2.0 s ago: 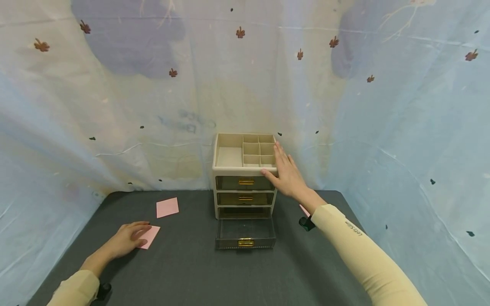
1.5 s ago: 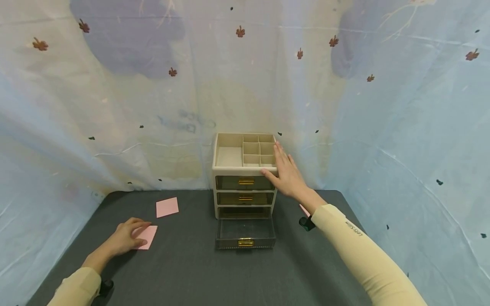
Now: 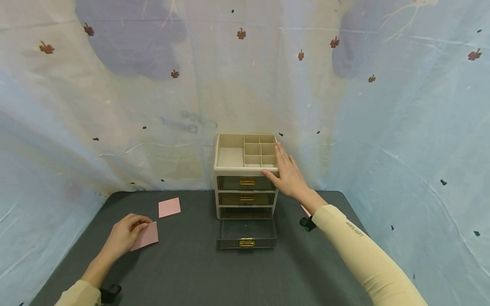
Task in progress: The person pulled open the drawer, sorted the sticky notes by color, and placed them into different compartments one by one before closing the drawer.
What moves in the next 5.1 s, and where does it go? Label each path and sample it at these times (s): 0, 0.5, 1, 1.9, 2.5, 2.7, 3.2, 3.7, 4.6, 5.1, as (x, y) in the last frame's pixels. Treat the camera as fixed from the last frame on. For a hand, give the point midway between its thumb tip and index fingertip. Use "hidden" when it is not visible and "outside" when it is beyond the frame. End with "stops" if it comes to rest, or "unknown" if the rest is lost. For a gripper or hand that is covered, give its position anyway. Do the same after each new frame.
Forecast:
pink sticky note pad: (145, 236) (158, 227) (176, 220) (211, 219) (231, 217) (238, 217) (252, 222) (261, 227) (262, 231) (262, 231)
left hand: (144, 225) (153, 215) (169, 208) (205, 208) (224, 207) (233, 208) (251, 213) (262, 218) (263, 224) (261, 226)

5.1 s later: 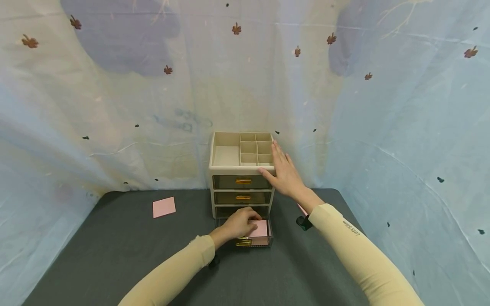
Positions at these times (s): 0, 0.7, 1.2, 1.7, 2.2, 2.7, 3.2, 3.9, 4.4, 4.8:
left hand: (257, 225) (256, 228) (256, 226) (257, 220) (249, 212) (231, 207) (207, 203) (180, 200) (165, 199) (159, 204)

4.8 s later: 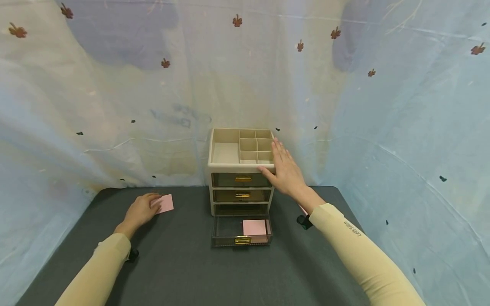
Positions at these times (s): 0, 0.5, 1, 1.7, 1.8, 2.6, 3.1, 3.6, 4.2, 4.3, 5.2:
pink sticky note pad: (164, 204) (163, 204) (163, 204) (163, 206) (163, 208) (163, 211) (165, 210) (167, 211) (172, 208) (173, 207) (188, 205)
left hand: (156, 201) (155, 206) (155, 207) (155, 209) (155, 209) (153, 207) (155, 202) (158, 202) (159, 200) (160, 200) (174, 198)

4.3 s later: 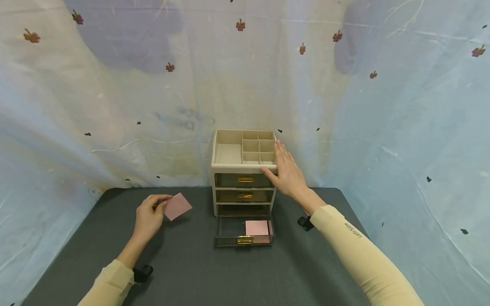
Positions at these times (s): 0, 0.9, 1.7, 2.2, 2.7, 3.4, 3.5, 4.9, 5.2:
pink sticky note pad: (177, 207) (192, 204) (222, 210) (233, 223) (235, 230) stops
left hand: (164, 200) (178, 198) (210, 203) (227, 215) (232, 225) stops

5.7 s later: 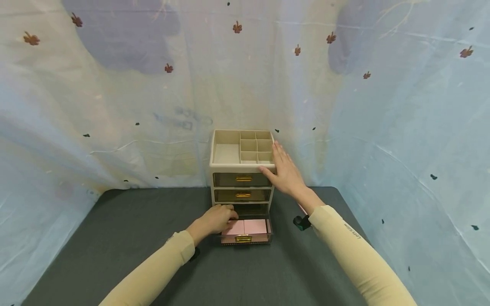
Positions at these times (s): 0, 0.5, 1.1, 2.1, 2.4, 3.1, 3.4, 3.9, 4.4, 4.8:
left hand: (232, 224) (235, 215) (228, 191) (215, 161) (215, 160) unknown
right hand: (264, 154) (276, 155) (290, 169) (310, 198) (311, 200) (315, 208) stops

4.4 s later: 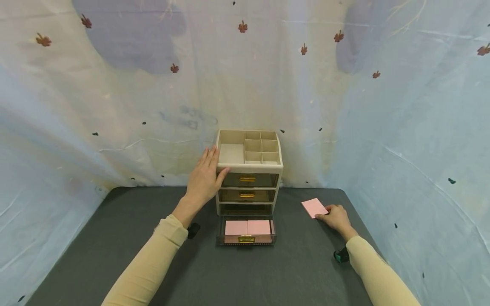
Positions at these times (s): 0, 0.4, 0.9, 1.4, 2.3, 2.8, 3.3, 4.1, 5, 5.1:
pink sticky note pad: (315, 207) (315, 207) (315, 207) (316, 206) (316, 204) (310, 204) (296, 207) (267, 211) (254, 218) (253, 219)
right hand: (319, 214) (320, 212) (324, 209) (324, 208) (324, 205) (318, 206) (306, 207) (276, 209) (260, 212) (259, 212)

